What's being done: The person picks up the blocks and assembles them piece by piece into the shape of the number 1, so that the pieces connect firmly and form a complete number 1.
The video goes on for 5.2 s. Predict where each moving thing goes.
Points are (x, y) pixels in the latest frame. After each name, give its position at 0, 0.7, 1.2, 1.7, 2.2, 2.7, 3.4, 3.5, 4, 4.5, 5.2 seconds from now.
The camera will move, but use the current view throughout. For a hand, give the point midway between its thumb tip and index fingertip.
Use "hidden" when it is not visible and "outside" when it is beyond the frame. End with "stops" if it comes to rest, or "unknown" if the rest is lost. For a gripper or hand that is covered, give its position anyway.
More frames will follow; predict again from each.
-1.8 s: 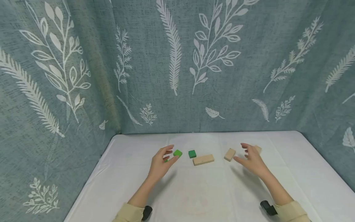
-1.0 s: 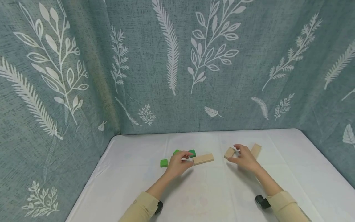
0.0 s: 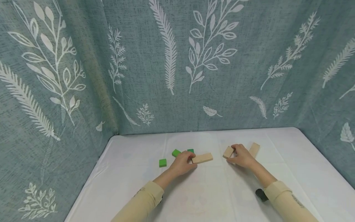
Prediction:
long wooden block: (202, 158) (202, 158) (202, 160) (200, 163) (201, 168) (202, 175) (206, 189) (206, 192) (208, 202) (210, 205) (210, 206)
left hand: (189, 159) (189, 159) (189, 161) (187, 164) (187, 169) (188, 175) (191, 189) (192, 191) (193, 200) (195, 203) (194, 204)

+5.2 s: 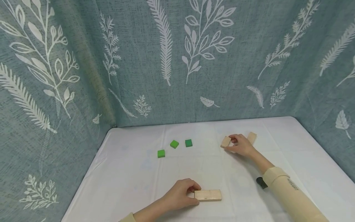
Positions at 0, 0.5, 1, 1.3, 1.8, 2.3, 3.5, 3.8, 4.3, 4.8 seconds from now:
short wooden block: (226, 142) (225, 142) (226, 142) (226, 142) (226, 142) (225, 145) (219, 155) (216, 159) (209, 167) (207, 176)
right hand: (219, 141) (219, 142) (219, 141) (219, 141) (219, 141) (218, 143) (212, 154) (209, 157) (203, 165) (201, 172)

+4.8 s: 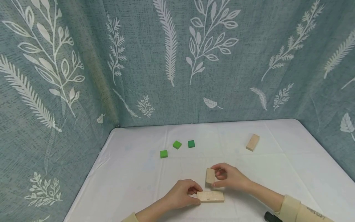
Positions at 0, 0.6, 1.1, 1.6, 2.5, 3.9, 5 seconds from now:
right hand: (204, 173) (203, 178) (203, 179) (203, 178) (204, 178) (221, 157) (239, 142)

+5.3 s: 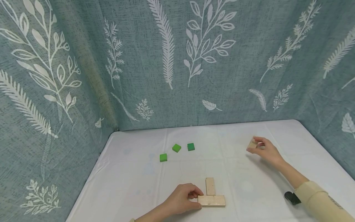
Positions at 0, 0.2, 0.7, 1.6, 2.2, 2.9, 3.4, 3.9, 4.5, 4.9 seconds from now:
medium wooden block: (252, 144) (252, 144) (253, 144) (253, 144) (253, 144) (247, 145) (239, 146) (229, 151) (218, 158) (213, 160)
right hand: (242, 141) (243, 140) (245, 141) (244, 143) (245, 142) (239, 143) (231, 145) (221, 149) (210, 155) (206, 159)

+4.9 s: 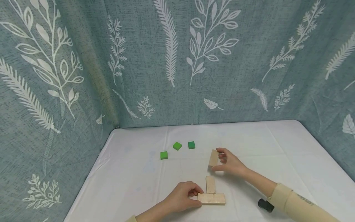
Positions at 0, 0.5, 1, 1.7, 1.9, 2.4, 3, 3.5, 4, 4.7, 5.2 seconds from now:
medium wooden block: (214, 158) (210, 162) (210, 165) stops
right hand: (206, 157) (203, 160) (202, 163) (201, 163) (201, 163) (201, 163) (200, 162) (200, 162) (200, 159) (197, 151) (192, 146)

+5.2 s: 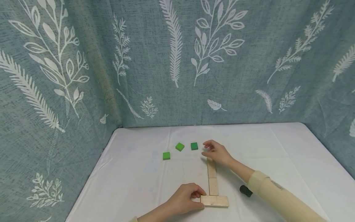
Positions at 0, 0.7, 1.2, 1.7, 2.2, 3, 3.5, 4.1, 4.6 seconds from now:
dark green square block: (194, 146) (194, 146) (194, 146) (194, 145) (195, 145) (201, 144) (207, 146) (210, 149) (210, 150)
right hand: (195, 147) (190, 144) (186, 144) (185, 144) (186, 144) (192, 142) (198, 144) (201, 147) (201, 148)

